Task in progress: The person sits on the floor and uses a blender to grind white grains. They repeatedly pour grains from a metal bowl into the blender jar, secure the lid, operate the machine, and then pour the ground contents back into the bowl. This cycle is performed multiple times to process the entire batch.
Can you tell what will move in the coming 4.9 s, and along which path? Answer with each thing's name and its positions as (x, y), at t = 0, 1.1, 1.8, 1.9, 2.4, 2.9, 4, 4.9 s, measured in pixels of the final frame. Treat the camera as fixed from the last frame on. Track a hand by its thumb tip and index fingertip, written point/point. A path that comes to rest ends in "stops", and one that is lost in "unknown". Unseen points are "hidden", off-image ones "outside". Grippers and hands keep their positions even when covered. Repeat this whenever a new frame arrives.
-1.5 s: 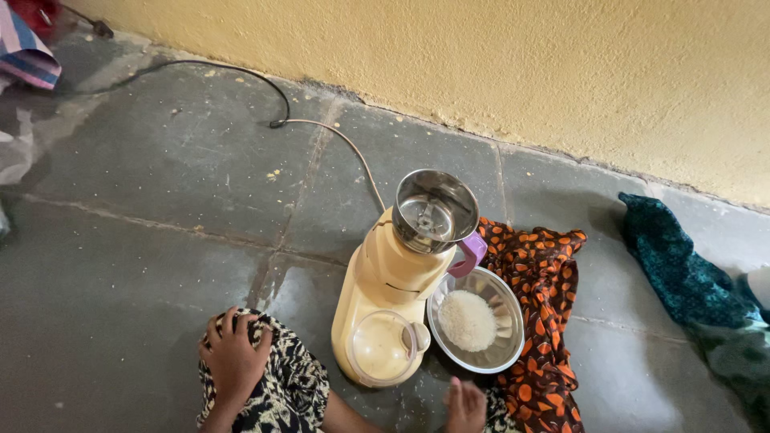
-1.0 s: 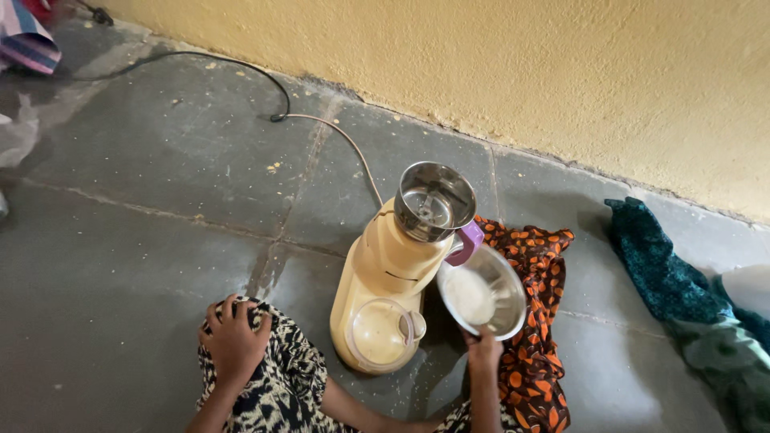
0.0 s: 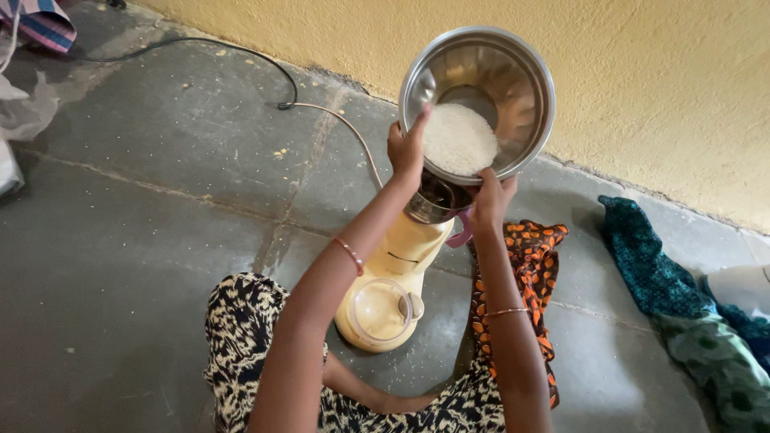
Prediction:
steel bowl: (476, 105) (483, 115) (483, 117) (483, 116) (484, 115) (483, 115) (563, 266) (469, 311)
clear plastic lid: (380, 312) (380, 312) (380, 312) (380, 312) (380, 312) (380, 312) (380, 312) (421, 167)
left hand: (425, 111)/(416, 121) (412, 136)/(401, 131) (413, 138)/(405, 134) (416, 135)/(407, 135) (413, 118)/(407, 127) (413, 121)/(409, 124) (374, 282)/(357, 255) (395, 191)/(392, 173)
right hand: (484, 170)/(498, 162) (485, 178)/(524, 169) (478, 181)/(512, 168) (475, 179)/(506, 166) (494, 174)/(495, 172) (496, 176)/(497, 174) (530, 304)/(550, 309) (466, 347)/(461, 344)

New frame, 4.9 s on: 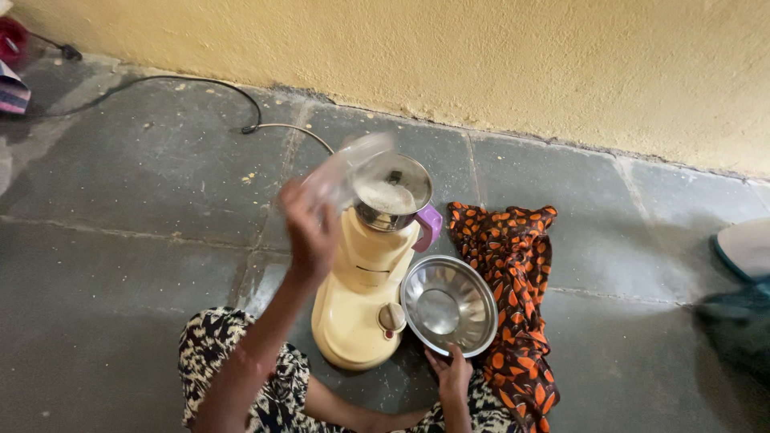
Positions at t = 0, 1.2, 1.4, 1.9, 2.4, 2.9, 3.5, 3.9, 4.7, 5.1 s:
clear plastic lid: (349, 172) (395, 183) stops
left hand: (327, 201)/(316, 184) (460, 122)/(427, 148) (441, 149)/(414, 167) (434, 153)/(412, 166) stops
right hand: (452, 344)/(449, 340) (452, 337)/(448, 336) (458, 334)/(450, 331) (396, 329)/(413, 325) (387, 311)/(406, 316) (395, 303)/(393, 326) (382, 319)/(398, 302) (380, 318)/(398, 309) (380, 322)/(392, 301) (377, 320)/(394, 303)

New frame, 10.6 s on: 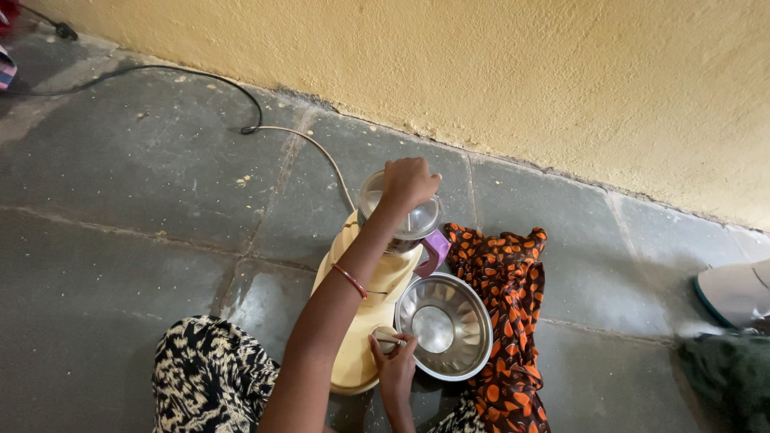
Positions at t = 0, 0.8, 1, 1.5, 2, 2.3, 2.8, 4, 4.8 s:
clear plastic lid: (401, 204) (401, 206) (402, 208) (402, 207) (401, 203) (396, 203) (401, 201) (400, 199) (315, 269)
left hand: (440, 177)/(421, 191) (442, 177)/(425, 178) (440, 176)/(422, 187) (442, 176)/(421, 185) (444, 180)/(422, 190) (432, 165)/(421, 163) (433, 164)/(424, 169) (441, 224)/(425, 179) (254, 271)/(308, 224)
right hand: (372, 339)/(396, 338) (371, 340)/(397, 339) (370, 341)/(396, 341) (370, 340)/(398, 337) (370, 339)/(396, 338) (370, 339)/(397, 336) (370, 336)/(398, 335) (381, 331)/(392, 344) (441, 255)/(445, 242)

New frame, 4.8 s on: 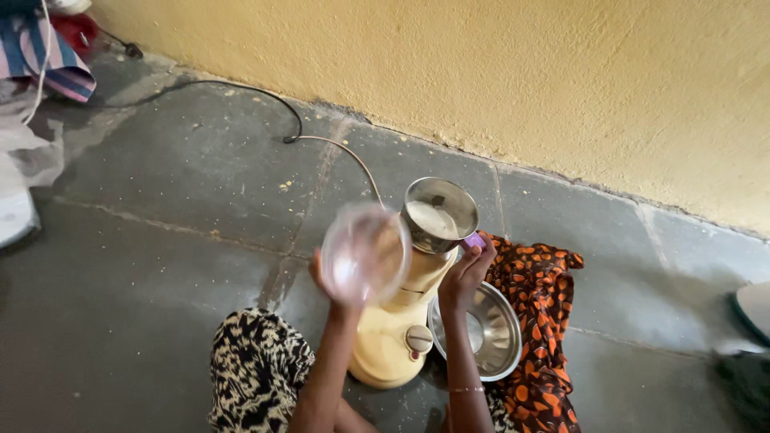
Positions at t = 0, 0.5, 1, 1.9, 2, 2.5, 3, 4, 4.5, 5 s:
steel blender jar with purple handle: (439, 216) (435, 212) (430, 212) (482, 211) (498, 235) (515, 313) (518, 314) (524, 321) (527, 318) (463, 210)
clear plastic lid: (365, 254) (379, 340) (383, 342) (385, 338) stops
left hand: (312, 253)/(358, 214) (347, 313)/(391, 310) (354, 316)/(388, 311) (356, 313)/(389, 309) stops
right hand: (478, 246)/(481, 235) (488, 240)/(471, 235) (488, 220)/(468, 222) (548, 216)/(523, 224) (562, 241)/(539, 247) (559, 302)/(554, 312) (552, 302)/(551, 314) (564, 308)/(564, 322) (580, 338)/(558, 342) (522, 226)/(500, 238)

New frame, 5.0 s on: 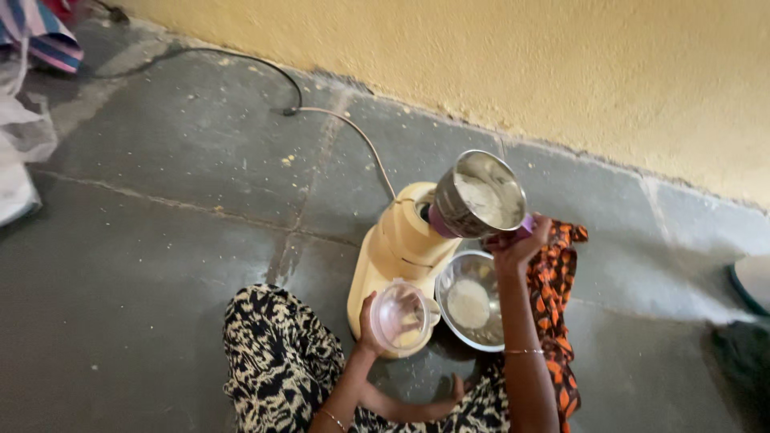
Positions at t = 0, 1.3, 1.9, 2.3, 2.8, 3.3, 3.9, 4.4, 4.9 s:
steel blender jar with purple handle: (480, 196) (452, 192) stops
clear plastic lid: (399, 318) (399, 320) (400, 322) (407, 325) (438, 310) (426, 315) (406, 312) (463, 254) (455, 186)
left hand: (372, 293)/(402, 290) (369, 293)/(401, 291) (371, 297)/(407, 290) (379, 299)/(406, 285) (400, 304)/(407, 299) (390, 295)/(395, 287) (380, 295)/(380, 293) (418, 238)/(418, 219) (414, 166)/(419, 162)
right hand: (539, 211)/(516, 223) (509, 217)/(489, 216) (426, 331)/(441, 319) (436, 337)/(434, 330) (456, 337)/(457, 327) (452, 335)/(454, 325) (429, 345)/(427, 329) (507, 285)/(503, 278) (504, 205)/(497, 200)

